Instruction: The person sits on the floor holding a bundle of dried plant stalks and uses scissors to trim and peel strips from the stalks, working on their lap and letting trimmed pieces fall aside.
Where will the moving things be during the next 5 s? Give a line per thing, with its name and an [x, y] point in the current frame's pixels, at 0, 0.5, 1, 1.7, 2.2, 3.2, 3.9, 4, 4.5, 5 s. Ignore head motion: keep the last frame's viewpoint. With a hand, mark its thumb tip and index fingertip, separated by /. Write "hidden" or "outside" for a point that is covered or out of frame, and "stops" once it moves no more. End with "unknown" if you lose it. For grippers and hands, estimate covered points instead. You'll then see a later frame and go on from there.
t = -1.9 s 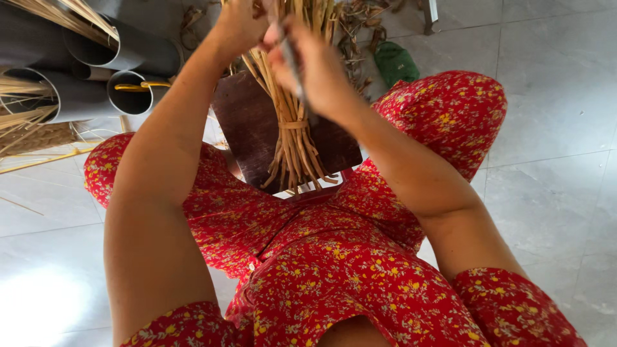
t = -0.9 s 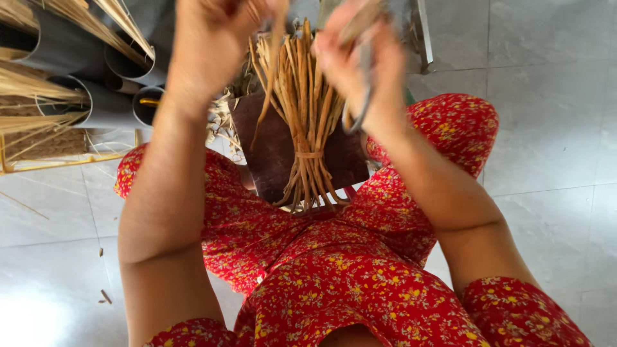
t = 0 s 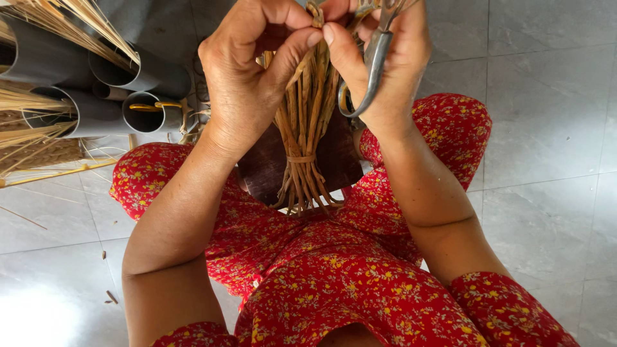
metal scissors with large loop handles: [380, 40] [358, 63] [387, 59] [372, 53] [411, 49] [417, 43] [423, 29] [425, 25] [427, 24] [429, 22]
single dried plant stalk: [316, 15] [310, 42] [327, 39] [319, 43] [346, 27] [354, 22] [374, 7] [378, 2] [354, 6] [376, 1]
left hand: [316, 28]/[300, 28] [311, 49]/[296, 60] [323, 56]/[309, 53] [321, 46]/[307, 54] [350, 44]/[335, 39] [328, 23]/[328, 12] outside outside outside [369, 2]/[365, 4]
right hand: [332, 23]/[361, 1] [321, 45]/[343, 35] [341, 43]/[361, 20] [329, 39]/[356, 21] [371, 18]/[381, 15] [383, 12]/[385, 16] outside/[399, 2] outside [387, 0]/outside outside

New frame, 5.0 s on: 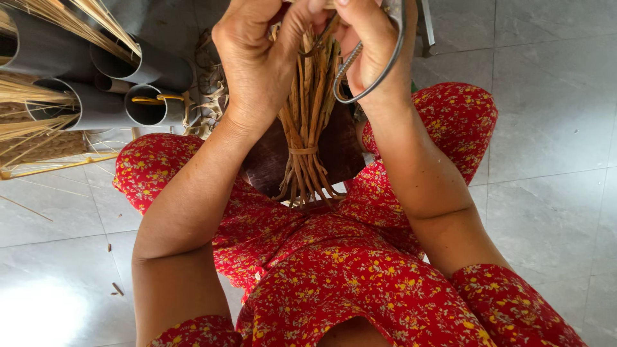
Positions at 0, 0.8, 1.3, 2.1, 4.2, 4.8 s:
single dried plant stalk: [326, 4] [267, 0] outside hidden hidden hidden
left hand: [316, 5]/[313, 6] outside outside outside outside/[289, 9] [321, 8]/[310, 10]
right hand: outside outside outside outside [348, 10]/[345, 15] outside/[344, 4]

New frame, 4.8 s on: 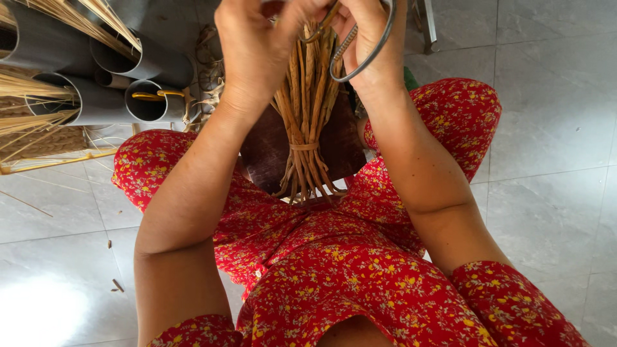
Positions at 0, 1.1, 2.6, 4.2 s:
metal scissors with large loop handles: [366, 21] [357, 27] [352, 22] [366, 33]
right hand: outside outside/[330, 0] outside outside/[337, 8]

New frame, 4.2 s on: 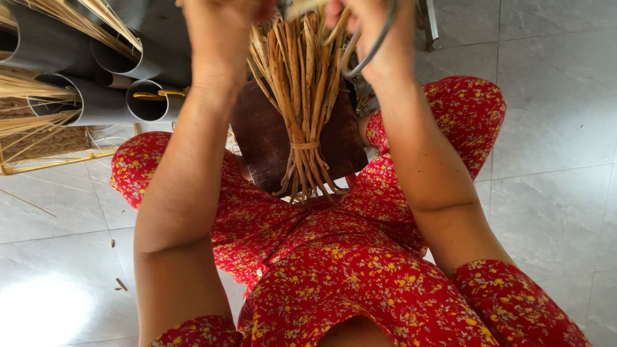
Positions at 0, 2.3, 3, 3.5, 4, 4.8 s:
metal scissors with large loop handles: [371, 24] [261, 60] [369, 28] [273, 42] [282, 39] [303, 29]
single dried plant stalk: [304, 7] [173, 88] [292, 37] [247, 33] [251, 30] [255, 30]
right hand: outside [234, 78]/[237, 63] outside [240, 67]/[256, 4] [251, 53]/[262, 22] [262, 46]/[269, 9]

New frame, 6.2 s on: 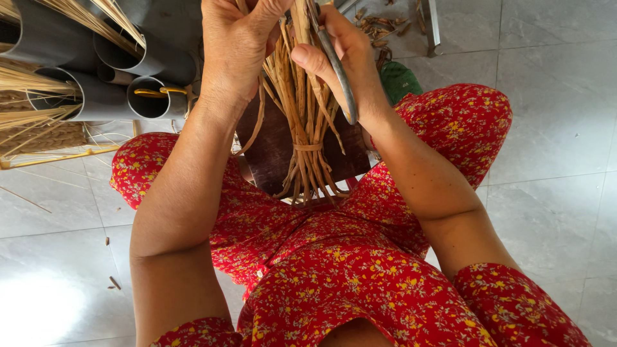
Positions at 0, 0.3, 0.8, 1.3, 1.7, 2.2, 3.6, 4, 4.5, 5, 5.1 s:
metal scissors with large loop handles: [326, 43] [327, 43] [349, 37] [387, 37] [413, 38] [413, 39] [322, 48] [328, 46] [339, 37] stops
single dried plant stalk: [303, 29] [304, 29] [305, 23] [354, 18] [345, 43] [341, 39] [297, 43] [302, 41] [303, 36] [297, 41] [296, 36]
left hand: outside/[284, 11] outside/[283, 12] outside/[300, 14] [344, 39]/[335, 4] [321, 10]/[337, 27] [347, 39]/[342, 12] outside/[276, 23] outside/[275, 28] outside/[294, 19] [280, 3]/[285, 20] outside/[280, 12]
right hand: [296, 54]/[299, 37] [298, 52]/[304, 44] [316, 33]/[321, 23] [343, 19]/outside [372, 8]/[375, 7] [377, 3]/[383, 1] [300, 72]/[300, 5] [301, 56]/[298, 20] [301, 51]/[314, 24] [309, 52]/[308, 22] [309, 53]/[308, 20]

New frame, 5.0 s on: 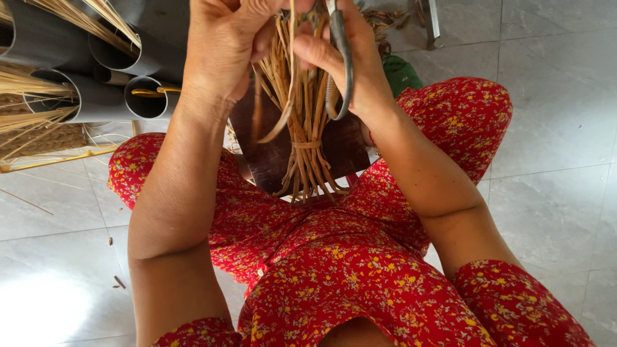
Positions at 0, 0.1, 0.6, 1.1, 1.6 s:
metal scissors with large loop handles: [337, 27] [335, 26] [317, 43] [321, 44] [330, 38]
right hand: [304, 45]/[304, 14] [305, 45]/[303, 12] [290, 63]/[284, 22] [291, 57]/[290, 40] [302, 45]/[303, 27]

